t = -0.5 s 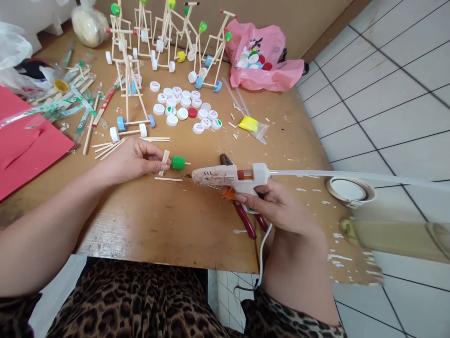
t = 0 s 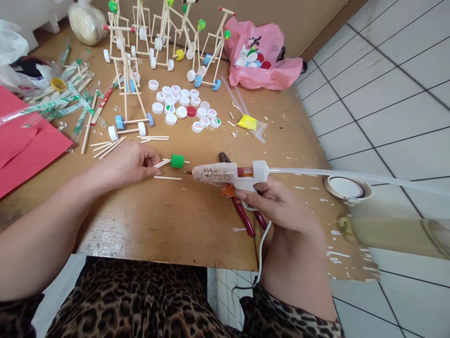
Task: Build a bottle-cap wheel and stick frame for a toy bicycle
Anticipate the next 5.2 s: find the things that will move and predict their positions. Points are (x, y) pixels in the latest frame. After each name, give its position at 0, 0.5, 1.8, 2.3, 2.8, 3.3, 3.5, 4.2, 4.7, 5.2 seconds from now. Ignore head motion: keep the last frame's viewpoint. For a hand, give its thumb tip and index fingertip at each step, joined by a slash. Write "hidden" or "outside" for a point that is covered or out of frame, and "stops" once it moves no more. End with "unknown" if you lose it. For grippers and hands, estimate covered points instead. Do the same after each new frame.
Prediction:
white hot glue gun: (233, 177) (229, 178) (228, 178) (228, 178) (229, 178) (229, 178) (229, 178) (242, 178) (229, 176) (199, 172)
bunch of short wooden sticks: (162, 163) (159, 160) (160, 160) (160, 160) (161, 160) (160, 159) (161, 160) (160, 160) (157, 160) (155, 156)
left hand: (159, 171)/(152, 174) (160, 168)/(150, 171) (160, 168)/(152, 171) (160, 168)/(152, 171) (158, 168)/(152, 171) (158, 168)/(151, 171) (159, 168)/(152, 171) (156, 168)/(152, 171) (153, 169)/(149, 173) (149, 164)/(147, 168)
right hand: (231, 192)/(224, 190) (230, 193)/(223, 195) (227, 191)/(230, 199) (226, 192)/(232, 201) (227, 192)/(231, 201) (227, 192)/(231, 201) (228, 193)/(233, 202) (242, 193)/(240, 200) (229, 194)/(223, 197) (198, 188)/(198, 187)

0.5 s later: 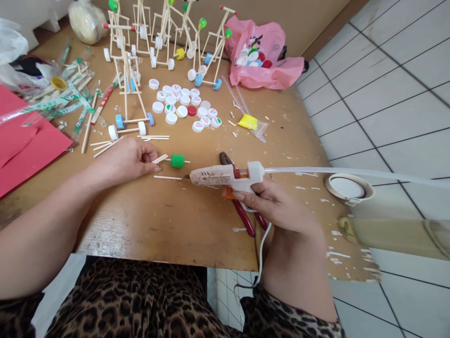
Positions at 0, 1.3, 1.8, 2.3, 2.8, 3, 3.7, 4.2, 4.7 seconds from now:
white hot glue gun: (230, 178) (228, 177) (229, 178) (229, 178) (229, 178) (230, 178) (242, 178) (229, 176) (197, 172)
left hand: (160, 168)/(150, 171) (160, 167)/(152, 170) (160, 167)/(152, 171) (159, 167)/(152, 170) (158, 167)/(152, 170) (159, 167)/(152, 170) (157, 168)/(152, 170) (153, 168)/(149, 173) (149, 164)/(147, 167)
right hand: (230, 193)/(224, 194) (228, 191)/(231, 199) (227, 192)/(232, 201) (227, 192)/(231, 201) (228, 192)/(232, 201) (228, 193)/(233, 202) (242, 193)/(240, 200) (229, 194)/(223, 197) (198, 188)/(199, 186)

